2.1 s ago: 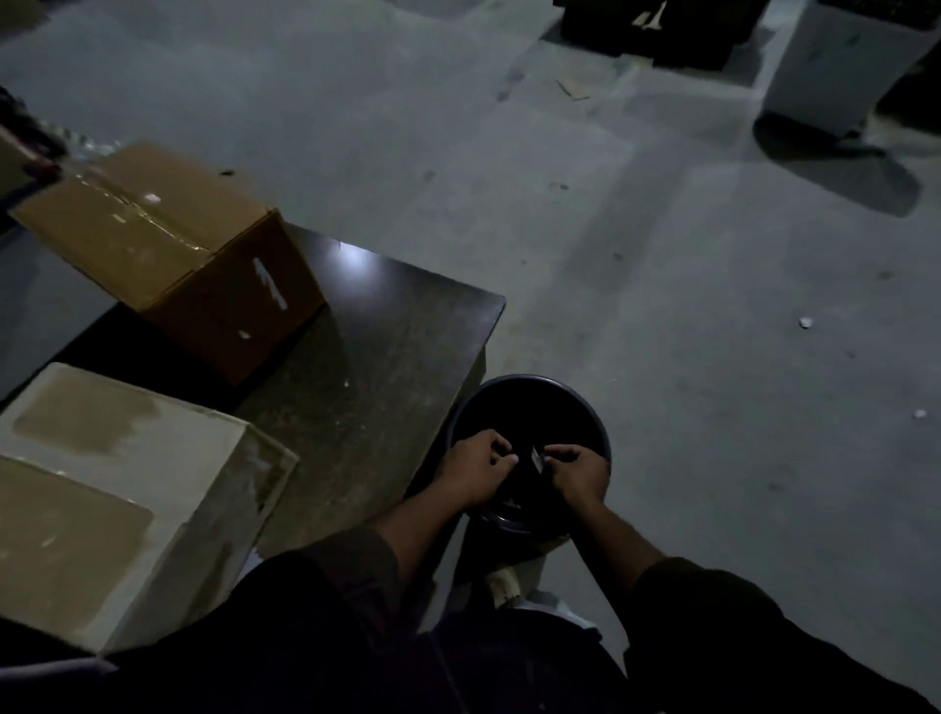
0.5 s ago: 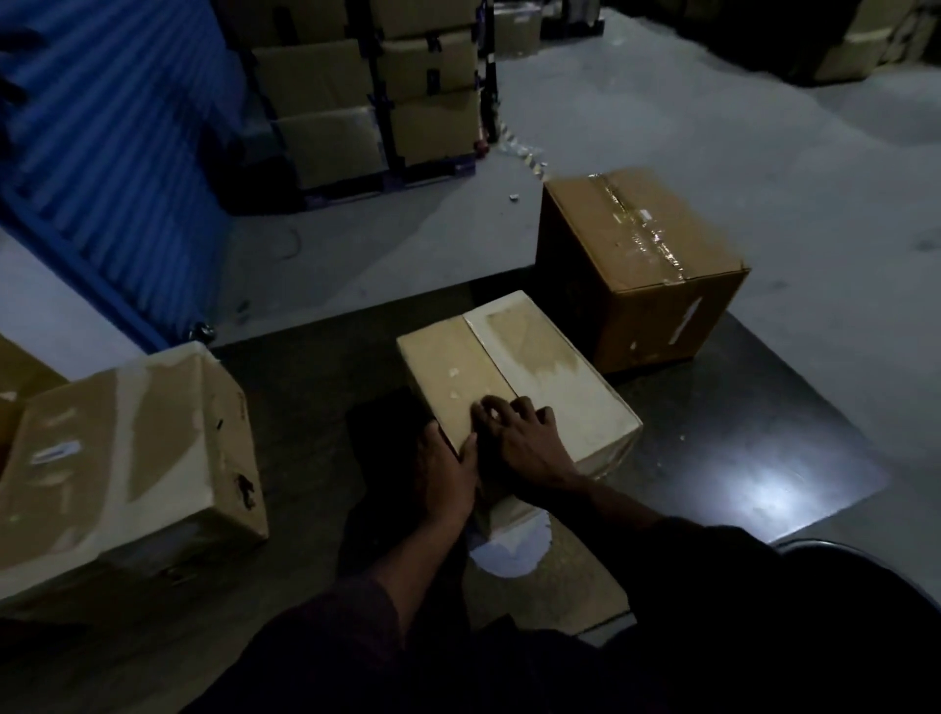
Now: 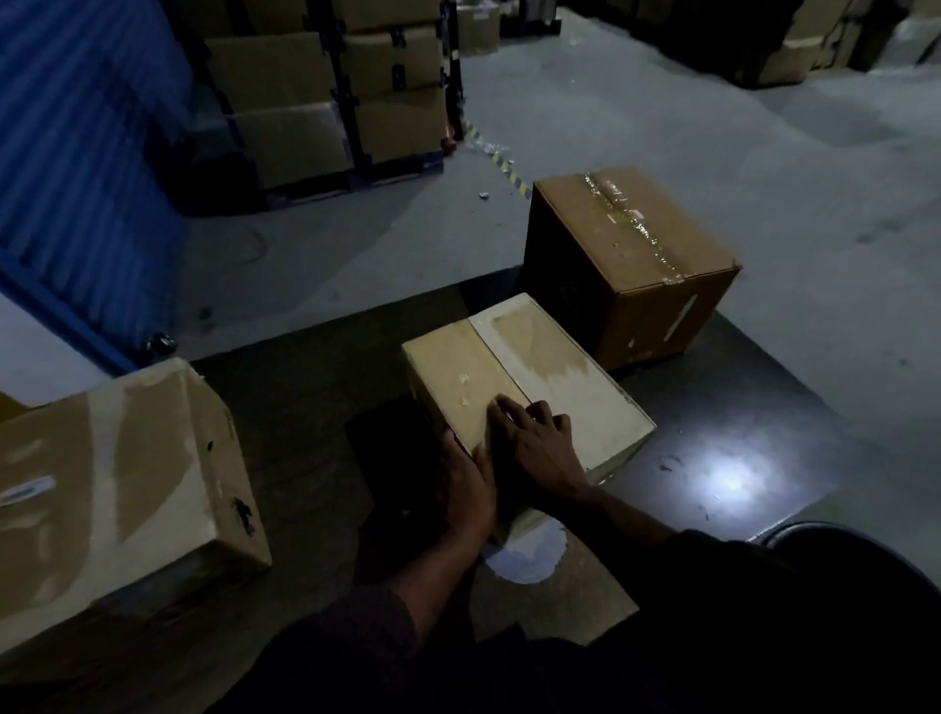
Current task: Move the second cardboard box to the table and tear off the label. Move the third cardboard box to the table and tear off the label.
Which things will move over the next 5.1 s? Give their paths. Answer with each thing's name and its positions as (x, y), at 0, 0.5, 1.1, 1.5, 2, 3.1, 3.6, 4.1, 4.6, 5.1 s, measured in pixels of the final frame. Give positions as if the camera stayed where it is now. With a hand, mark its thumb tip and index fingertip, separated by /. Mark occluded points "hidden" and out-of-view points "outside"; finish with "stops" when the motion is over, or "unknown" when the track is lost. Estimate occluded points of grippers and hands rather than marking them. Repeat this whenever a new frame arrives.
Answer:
pale cardboard box with wide whitish patches: (522, 400) (521, 403) (505, 377) (513, 322) (527, 308) stops
tan cardboard box with clear tape: hidden hidden hidden hidden hidden outside outside outside outside (237, 294)
left hand: (480, 441)/(449, 425) (473, 440)/(450, 428) (450, 415)/(433, 408) (507, 380)/(458, 348) (528, 364)/(485, 337) (155, 487)/(117, 477) unknown
right hand: (488, 442)/(493, 400) (527, 431)/(521, 394) (584, 434)/(571, 393) (578, 370)/(566, 331) (601, 347)/(588, 319) (213, 510)/(192, 467) outside unknown

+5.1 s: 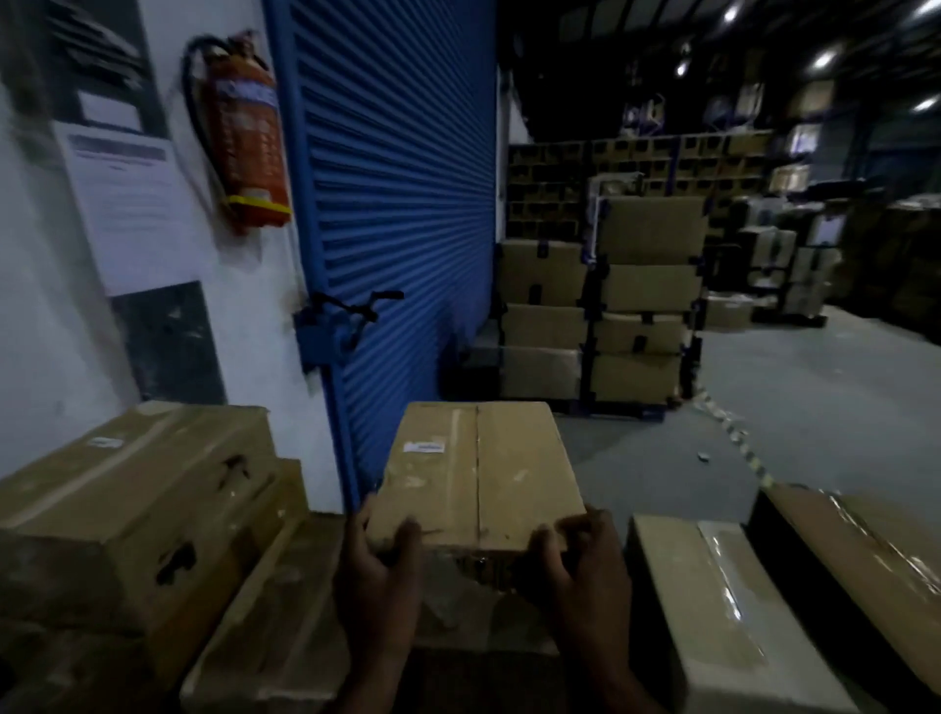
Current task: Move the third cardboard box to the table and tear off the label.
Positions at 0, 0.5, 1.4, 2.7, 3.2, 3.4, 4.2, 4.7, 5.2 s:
tan cardboard box with clear tape: (473, 508) (562, 705) outside outside stops
white barcode label: (423, 446) (423, 446) (423, 446) outside stops
left hand: (411, 515)/(373, 494) outside outside outside outside outside outside stops
right hand: (541, 530)/(563, 535) outside outside outside outside outside outside outside outside

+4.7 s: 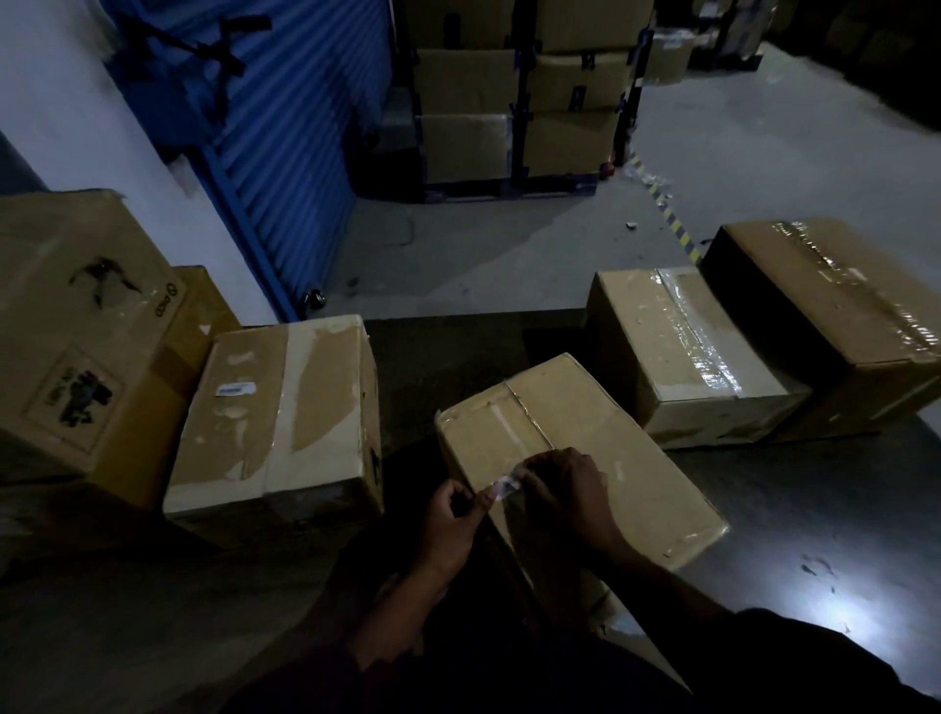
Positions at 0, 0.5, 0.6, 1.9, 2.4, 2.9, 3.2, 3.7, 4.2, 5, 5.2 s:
white barcode label: (506, 484) (507, 480) (506, 481) (504, 484) (505, 484) (512, 479) (513, 478) (617, 474) outside outside outside
left hand: (495, 487)/(478, 506) (495, 486)/(476, 503) (495, 486)/(477, 503) (487, 486)/(483, 500) (487, 486)/(481, 502) (487, 485)/(482, 501) (489, 490)/(474, 494) (600, 473)/(593, 469) outside outside outside
right hand: (519, 471)/(526, 479) (521, 472)/(531, 473) (521, 470)/(529, 480) (523, 471)/(517, 472) (522, 476)/(518, 482) (528, 464)/(526, 473) (525, 469)/(522, 458) (650, 478)/(643, 481) outside outside outside

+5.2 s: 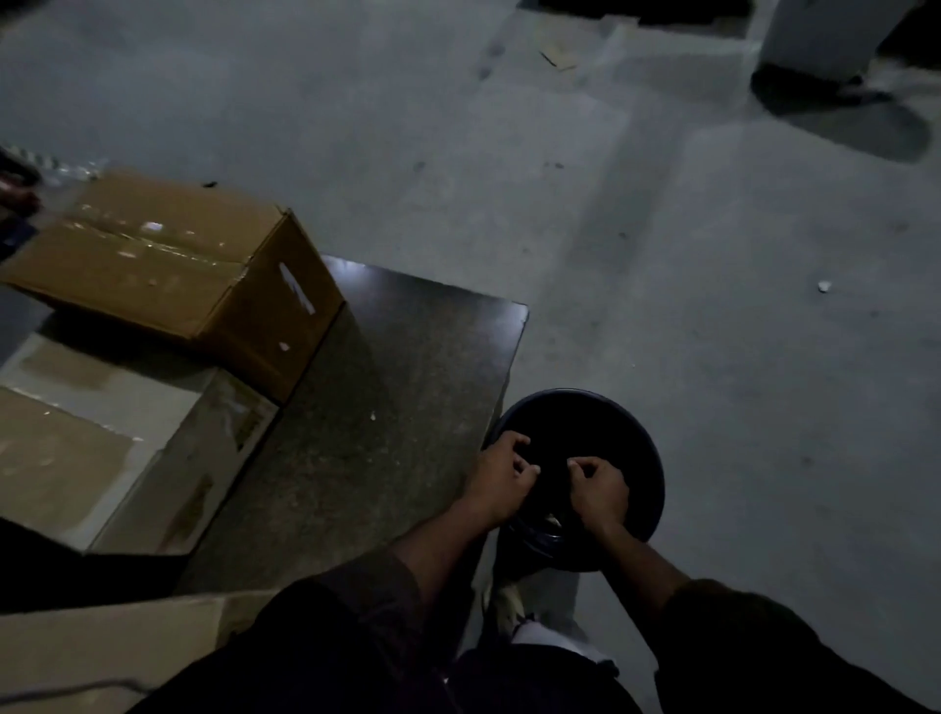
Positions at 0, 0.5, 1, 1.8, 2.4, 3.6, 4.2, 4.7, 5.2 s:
tan cardboard box with clear tape: (118, 651) (118, 651) (103, 712) outside outside outside outside outside (7, 150)
left hand: (535, 466)/(526, 440) (353, 461)/(353, 462) outside outside outside outside outside outside outside
right hand: (574, 464)/(567, 466) (361, 467)/(349, 472) outside outside outside (117, 674)/(112, 616) outside outside (129, 61)/(146, 48)

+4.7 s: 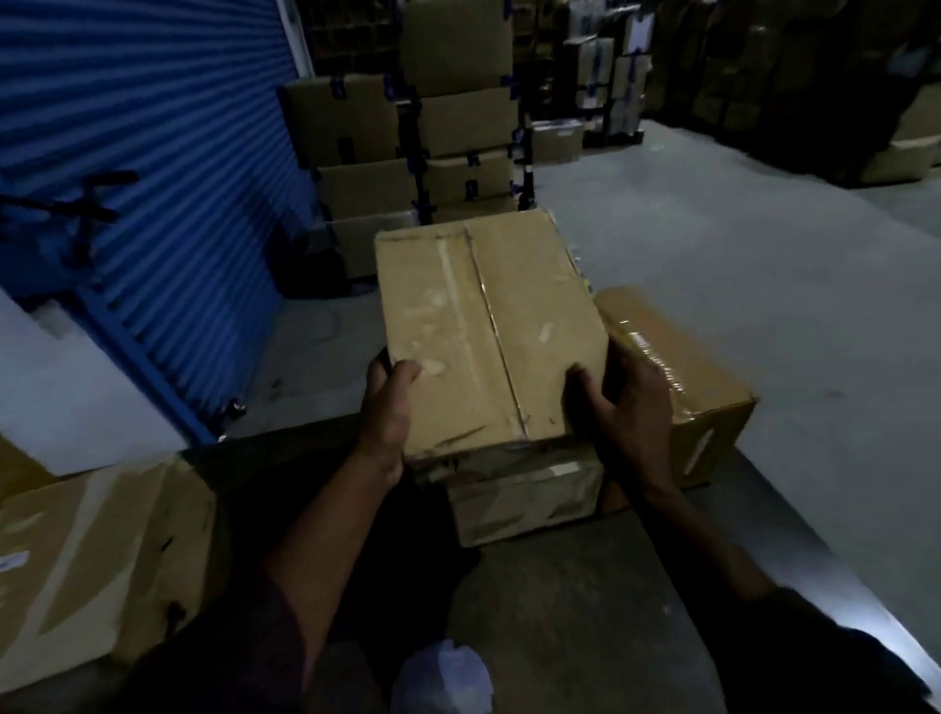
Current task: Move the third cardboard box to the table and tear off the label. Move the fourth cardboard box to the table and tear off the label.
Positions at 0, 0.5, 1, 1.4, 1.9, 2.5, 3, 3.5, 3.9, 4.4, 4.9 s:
tan cardboard box with clear tape: (493, 339) (673, 308) (653, 319) (554, 344) stops
tan cardboard box with a pale center stripe: outside outside outside outside outside outside outside outside outside (257, 506) (318, 625)
left hand: (415, 360)/(411, 354) (629, 295)/(600, 298) (610, 307)/(571, 277) (576, 338)/(545, 307) (250, 495)/(225, 471) outside outside outside outside (116, 569)/(110, 569) (237, 709)/outside
right hand: (573, 361)/(594, 333) (781, 270)/(791, 263) (738, 287)/(728, 286) (595, 342)/(588, 328) (270, 475)/(258, 460) outside outside outside outside (278, 541)/(319, 527) (367, 643)/(403, 616)

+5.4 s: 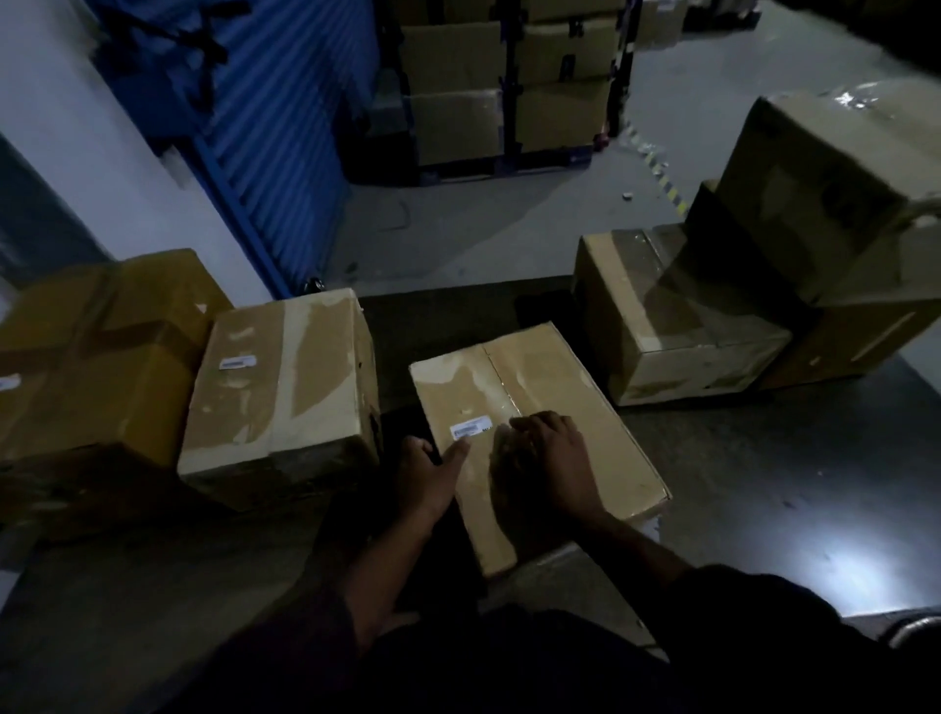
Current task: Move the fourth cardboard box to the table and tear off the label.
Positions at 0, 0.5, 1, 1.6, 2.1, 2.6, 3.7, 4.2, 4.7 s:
left hand: (467, 435)/(436, 451) (462, 430)/(451, 435) (460, 426)/(451, 440) (462, 424)/(452, 440) (460, 424)/(452, 437) (448, 431)/(451, 442) (449, 433)/(453, 445) (445, 431)/(443, 439) (448, 430)/(436, 438)
right hand: (517, 453)/(514, 424) (494, 429)/(488, 406) (493, 424)/(490, 417) (492, 429)/(493, 422) (493, 429)/(494, 422) (485, 432)/(494, 424) (481, 429)/(489, 424) (469, 428)/(471, 411) (485, 420)/(481, 415)

